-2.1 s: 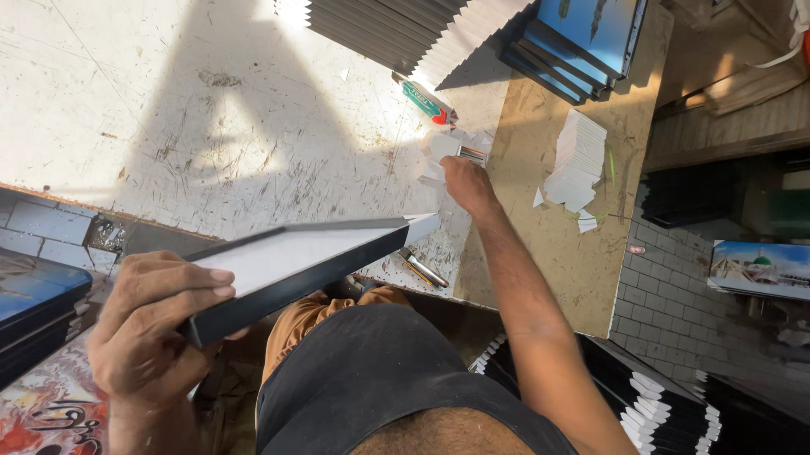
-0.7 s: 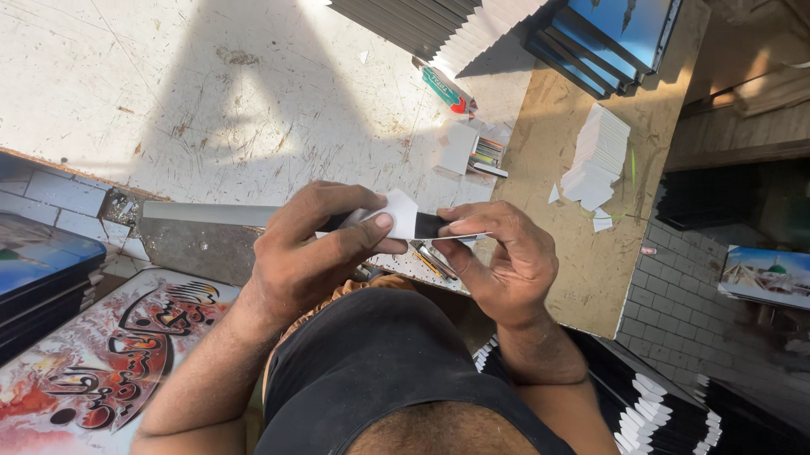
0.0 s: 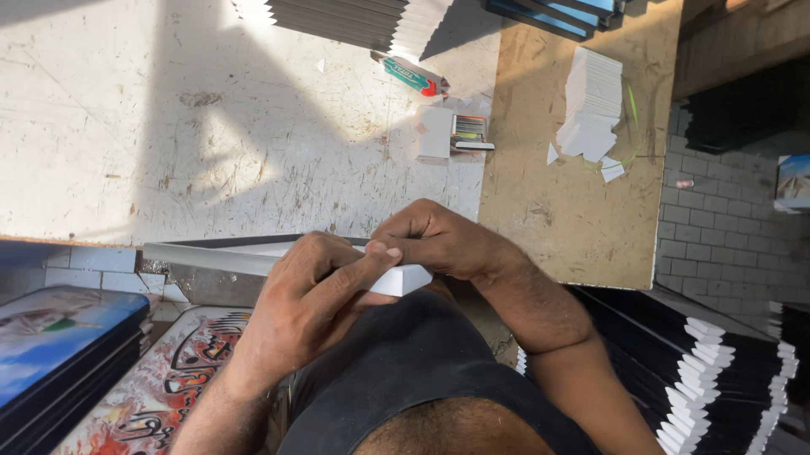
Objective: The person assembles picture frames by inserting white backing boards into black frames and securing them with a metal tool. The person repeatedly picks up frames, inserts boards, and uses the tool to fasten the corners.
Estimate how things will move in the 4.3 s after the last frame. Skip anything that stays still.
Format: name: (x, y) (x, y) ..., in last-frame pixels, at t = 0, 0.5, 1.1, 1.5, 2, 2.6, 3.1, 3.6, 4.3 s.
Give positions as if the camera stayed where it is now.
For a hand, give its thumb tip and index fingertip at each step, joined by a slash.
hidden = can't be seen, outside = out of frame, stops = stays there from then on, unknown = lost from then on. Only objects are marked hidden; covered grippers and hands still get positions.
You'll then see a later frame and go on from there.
black picture frame with clock tower print: (272, 255) (302, 190) (242, 196) (234, 218) (236, 216) (243, 215) (247, 213) (249, 281) (104, 295)
metal stapler: (434, 252) (434, 252) (418, 240) (386, 237) (385, 236) (396, 239) (429, 254) stops
white cardboard corner protector: (400, 279) (363, 192) (366, 216) (364, 229) (365, 228) (367, 226) (367, 227) (394, 204) outside
white cardboard corner protector: hidden hidden hidden hidden hidden hidden hidden (440, 133) (378, 182)
left hand: (387, 305)/(387, 253) (353, 216)/(343, 186) (373, 234)/(366, 226) (370, 245)/(358, 235) (372, 244)/(361, 235) (345, 258)/(331, 229) (191, 304)/(197, 307) (223, 351)/(219, 328) (294, 251)/(243, 190)
right hand: (381, 246)/(377, 268) (427, 211)/(445, 197) (414, 252)/(429, 248) (386, 247)/(405, 244) (376, 248)/(400, 246) (392, 249)/(416, 245) (422, 176)/(444, 157) (435, 163)/(440, 157) (410, 205)/(417, 179)

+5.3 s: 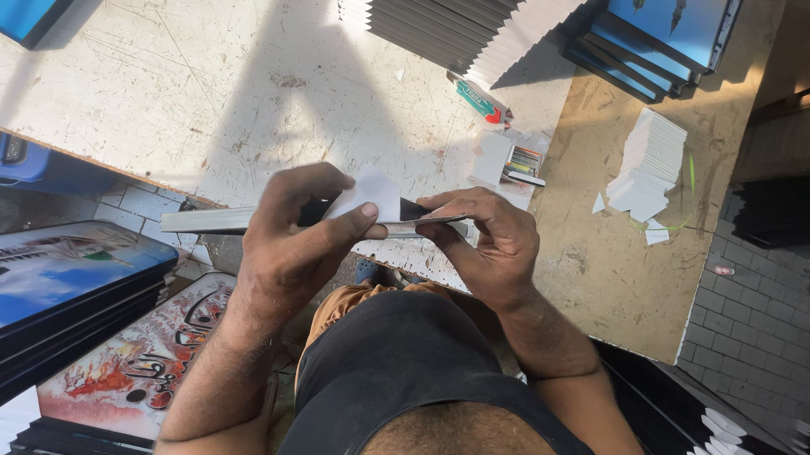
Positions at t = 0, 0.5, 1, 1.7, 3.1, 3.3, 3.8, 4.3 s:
black picture frame with clock tower print: (253, 222) (269, 228) (384, 206) (317, 186) (326, 181) (326, 178) (338, 175) (343, 165)
metal stapler: hidden hidden hidden (457, 258) (442, 254) (442, 255) (434, 262) (422, 250)
white cardboard corner protector: (177, 222) (202, 222) (210, 189) (355, 95) (370, 91) (372, 89) (378, 90) (387, 88)
white cardboard corner protector: (377, 202) (407, 255) (378, 198) (413, 231) (424, 241) (425, 241) (431, 239) (422, 232)
left hand: (382, 230)/(373, 217) (398, 274)/(386, 241) (359, 198)/(364, 174) (415, 249)/(408, 245) (427, 251)/(417, 243) (428, 251)/(420, 241) (431, 253)/(426, 244) (421, 245)/(417, 234)
right hand: (423, 232)/(437, 212) (414, 231)/(410, 242) (427, 181)/(422, 203) (450, 267)/(472, 261) (437, 259)/(454, 258) (434, 261)/(452, 257) (437, 267)/(452, 261) (429, 257)/(446, 256)

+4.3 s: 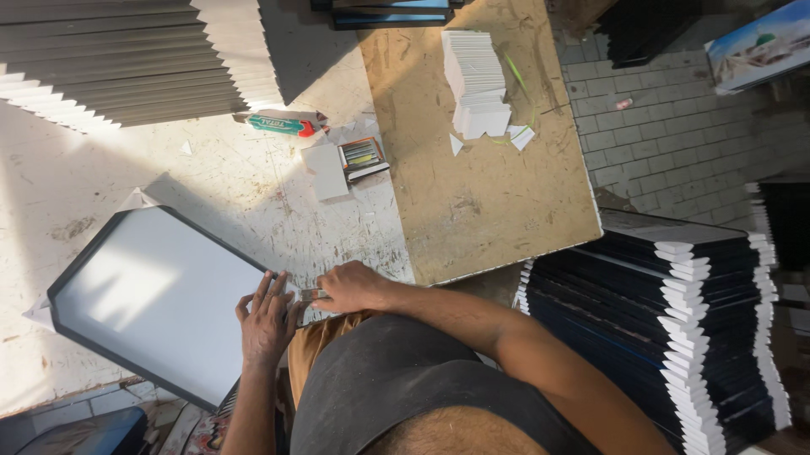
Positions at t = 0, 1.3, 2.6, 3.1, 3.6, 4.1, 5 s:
black picture frame with clock tower print: (158, 301) (178, 359) outside outside outside (137, 354) (174, 334)
metal stapler: (314, 296) (376, 276) (376, 276) (363, 279) (349, 283) (335, 286) (333, 274)
white cardboard corner protector: (137, 200) (160, 265) hidden hidden hidden outside (33, 383)
white cardboard corner protector: (292, 291) (263, 241) hidden hidden hidden (158, 220) (183, 214)
white cardboard corner protector: hidden (320, 175) (242, 409) (284, 418) (287, 375) (254, 288) (298, 280)
left hand: (301, 302)/(289, 296) outside (268, 419)/outside (298, 440)/(249, 448) (279, 400)/(255, 373) (269, 304)/(249, 298) (313, 295)/(302, 293)
right hand: (317, 305)/(334, 289) (328, 183)/(330, 180) (307, 366)/(299, 353) (296, 389)/(299, 380) (250, 324)/(282, 330) (337, 306)/(342, 277) (327, 292)/(346, 277)

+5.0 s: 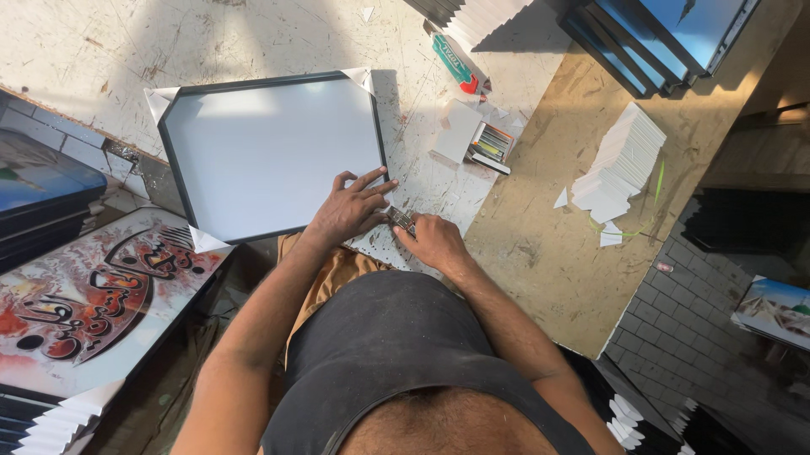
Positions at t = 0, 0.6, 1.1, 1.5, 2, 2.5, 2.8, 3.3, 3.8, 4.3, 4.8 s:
black picture frame with clock tower print: (272, 158) (273, 162) (282, 157) (309, 222) (533, 77) outside outside outside outside outside outside
metal stapler: (402, 221) (402, 221) (430, 228) (453, 235) (483, 244) stops
white cardboard corner protector: (387, 202) (389, 203) (395, 214) (404, 254) outside outside outside outside outside outside outside
left hand: (389, 224)/(380, 214) (387, 222)/(379, 213) (347, 224)/(342, 218) (315, 232)/(318, 216) (214, 133)/(139, 21) outside outside outside outside (326, 80)/(315, 59) (335, 175)/(318, 151)
right hand: (397, 231)/(416, 233) (392, 230)/(410, 234) (416, 234)/(444, 225) (399, 259)/(417, 222) (657, 236)/(681, 196) outside outside outside outside (579, 118)/(556, 113) (704, 3)/(674, 6)

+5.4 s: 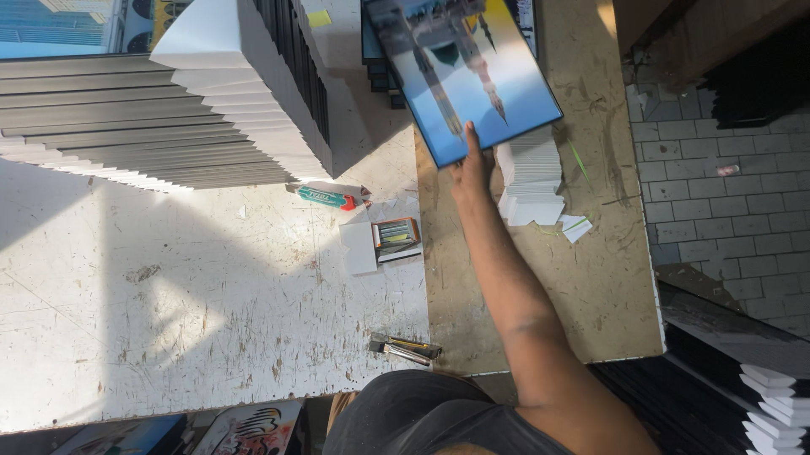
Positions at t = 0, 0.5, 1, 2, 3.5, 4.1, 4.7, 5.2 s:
black picture frame with green-domed mosque print: (462, 70) (485, 248) outside outside outside outside outside (112, 381)
metal stapler: (405, 349) (405, 349) (405, 349) (405, 349) (405, 349) (405, 349) (354, 338) (367, 343)
white cardboard corner protector: hidden hidden hidden (345, 260) outside outside (188, 397) (289, 357)
left hand: (250, 416)/(239, 417) (232, 363)/(230, 361) (35, 410)/(57, 386) outside outside outside (192, 421)/(176, 398) (295, 371)/(289, 363)
right hand: (469, 127)/(474, 124) (585, 277)/(585, 248) (407, 366)/(411, 337) (356, 271)/(354, 270) outside/(124, 442) (122, 443)/outside (349, 354)/(360, 322) (363, 358)/(386, 349)

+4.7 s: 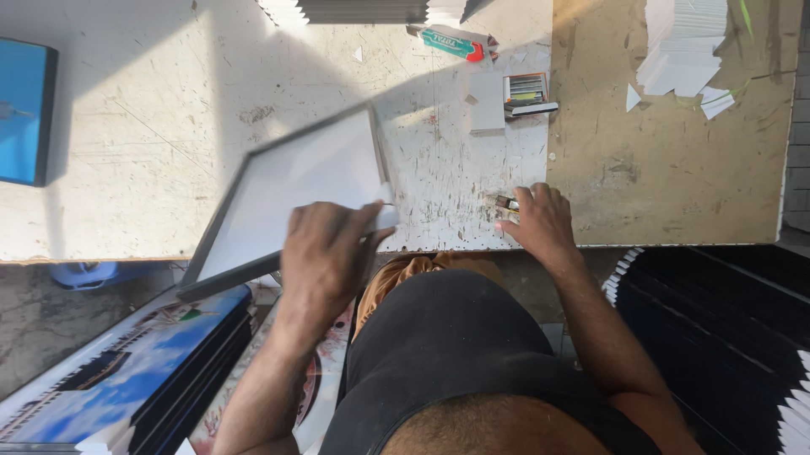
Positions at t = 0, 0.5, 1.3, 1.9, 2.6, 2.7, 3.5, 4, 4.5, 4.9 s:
black picture frame with green-domed mosque print: (291, 196) (315, 183) (316, 193) stops
metal stapler: (506, 205) (500, 220) (449, 231) (450, 232) (509, 220) (509, 221) (452, 235) (449, 234) (487, 234) (474, 227)
white cardboard corner protector: (386, 212) (424, 219) (428, 224) stops
left hand: (389, 237)/(374, 211) (429, 233)/(422, 225) (434, 238)/(423, 229) (435, 239)/(423, 234) (436, 240)/(426, 225) (436, 241)/(430, 220) (433, 242)/(425, 230) (433, 243)/(426, 230) (440, 246)/(427, 213) (438, 240)/(425, 230)
right hand: (497, 221)/(517, 189) (498, 233)/(522, 228) (449, 240)/(472, 230) (446, 239)/(467, 233) (504, 233)/(528, 230) (503, 233)/(528, 230) (447, 247)/(472, 239) (442, 243)/(467, 238) (484, 243)/(507, 238) (471, 242)/(499, 232)

